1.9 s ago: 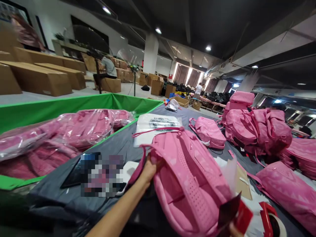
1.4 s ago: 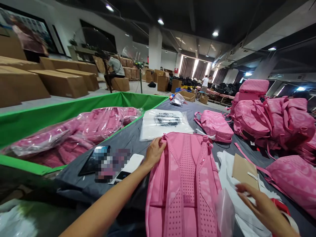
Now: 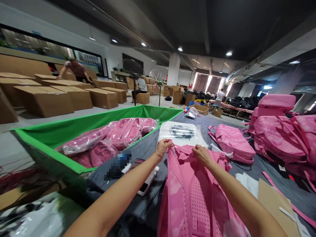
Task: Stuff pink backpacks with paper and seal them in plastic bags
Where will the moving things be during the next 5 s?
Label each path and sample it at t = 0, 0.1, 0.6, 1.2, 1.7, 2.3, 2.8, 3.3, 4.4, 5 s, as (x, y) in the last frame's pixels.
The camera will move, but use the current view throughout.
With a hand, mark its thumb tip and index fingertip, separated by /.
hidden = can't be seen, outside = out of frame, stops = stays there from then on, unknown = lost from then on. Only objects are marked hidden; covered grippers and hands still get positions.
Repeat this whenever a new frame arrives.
pink backpack: (197, 194) (195, 198) (195, 197) (198, 194) (199, 199) (199, 186) (195, 199) outside (203, 186) (201, 195)
left hand: (174, 143)/(172, 143) (178, 139)/(177, 143) (193, 150)/(189, 146) (220, 163)/(225, 158) (223, 232)/outside (201, 181)/(195, 185) (194, 162)/(192, 151) (190, 177)/(191, 174) (208, 182)/(205, 167) (206, 181)/(203, 170)
right hand: (192, 154)/(190, 155) (191, 171)/(189, 172) (207, 223)/(205, 223) (221, 156)/(225, 155) (237, 149)/(234, 154) (203, 155)/(204, 148) (207, 163)/(208, 156) (211, 188)/(210, 179) (216, 167)/(215, 163) (193, 154)/(191, 155)

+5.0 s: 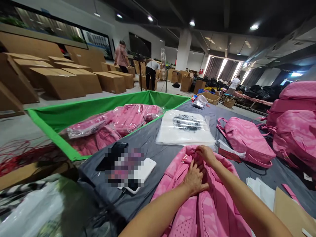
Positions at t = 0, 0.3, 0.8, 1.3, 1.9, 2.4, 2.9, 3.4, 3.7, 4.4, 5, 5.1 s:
pink backpack: (202, 197) (199, 198) (202, 194) (191, 174) (201, 194) (201, 201) (199, 197) (196, 172) (193, 169) (188, 165) (195, 170) (195, 172)
left hand: (210, 184)/(207, 169) (208, 182)/(208, 170) (209, 182)/(204, 173) (211, 184)/(204, 172) (209, 182)/(203, 172) (208, 180)/(207, 169) (208, 179)/(208, 167) (209, 181)/(202, 172) (209, 180)/(202, 171) (204, 175)/(201, 175) (209, 181)/(204, 170) (210, 183)/(204, 171)
right hand: (197, 150)/(195, 150) (195, 152)/(193, 151) (194, 147)/(189, 143) (192, 148)/(191, 145) (190, 146)/(188, 145) (194, 151)/(191, 150) unknown

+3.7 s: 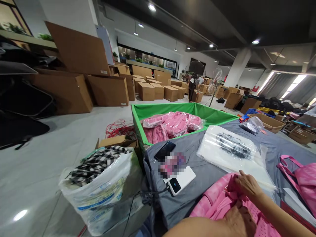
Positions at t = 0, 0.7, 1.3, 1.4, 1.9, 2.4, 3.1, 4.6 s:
pink backpack: (235, 211) (228, 202) (238, 214) (237, 217) outside outside outside outside
left hand: outside/(249, 224) (252, 233)/(246, 228) outside/(253, 224) outside/(252, 226) (260, 235)/(255, 223) outside/(234, 221) outside outside
right hand: (240, 180)/(238, 187) (236, 179)/(234, 184) (241, 184)/(238, 187) (240, 181)/(236, 183) outside/(254, 232) outside/(244, 236) outside/(253, 234) (246, 230)/(242, 204)

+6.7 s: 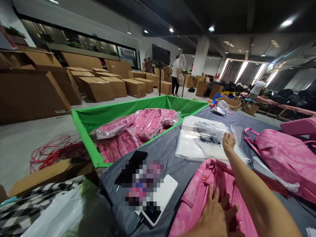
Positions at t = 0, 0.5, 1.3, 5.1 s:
pink backpack: (217, 204) outside outside outside
clear plastic bag: (207, 138) (221, 161) outside outside
left hand: outside/(242, 205) outside/(248, 207) outside/(194, 223) (168, 233)/(171, 214)
right hand: (223, 131)/(220, 137) (255, 184)/(251, 188) outside unknown

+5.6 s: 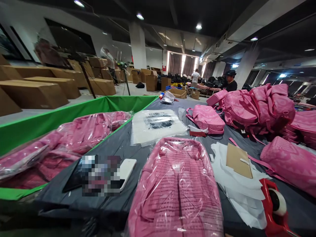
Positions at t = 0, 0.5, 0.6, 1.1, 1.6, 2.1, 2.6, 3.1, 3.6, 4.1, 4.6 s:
pink backpack: (176, 191) (177, 175) (176, 158) (175, 153) stops
clear plastic bag: (176, 191) (177, 181) (174, 168) (172, 167) (168, 165) (172, 165) (171, 165) stops
red hang tag: hidden hidden (202, 218) (203, 208) (202, 209) (208, 209) (204, 205) (198, 200) (207, 209) (202, 223) (199, 210)
translucent white paper sleeve: hidden (204, 211) (198, 182) (199, 176) (199, 176) (199, 213) (199, 194) (208, 202) (217, 183) (206, 191) (205, 192)
right hand: (247, 190)/(239, 166) (210, 185)/(208, 185) (207, 184)/(204, 184) (197, 223)/(193, 212) (195, 189)/(200, 175) (207, 202)/(199, 204) (208, 205)/(206, 191) (223, 198)/(217, 196) (222, 183)/(222, 177) (207, 217)/(204, 204) (211, 229)/(205, 212)

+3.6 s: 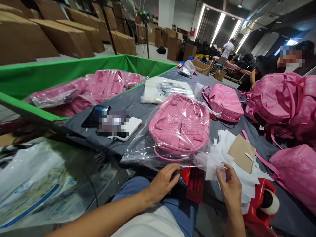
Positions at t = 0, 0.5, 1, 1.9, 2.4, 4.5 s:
red hang tag: (194, 183) (185, 191) (186, 180) (188, 196) (189, 195) hidden
translucent white paper sleeve: (211, 166) (198, 169) (197, 169) (204, 188) (198, 175) (188, 194)
left hand: (177, 175)/(182, 173) (189, 179)/(186, 181) (189, 177)/(192, 175) (193, 179)/(194, 183) (192, 176)/(190, 180) (177, 183)/(190, 187)
right hand: (217, 168)/(219, 163) (192, 188)/(192, 178) (192, 198)/(191, 184) (201, 195)/(208, 187) (202, 193)/(200, 179) (206, 201)/(207, 191)

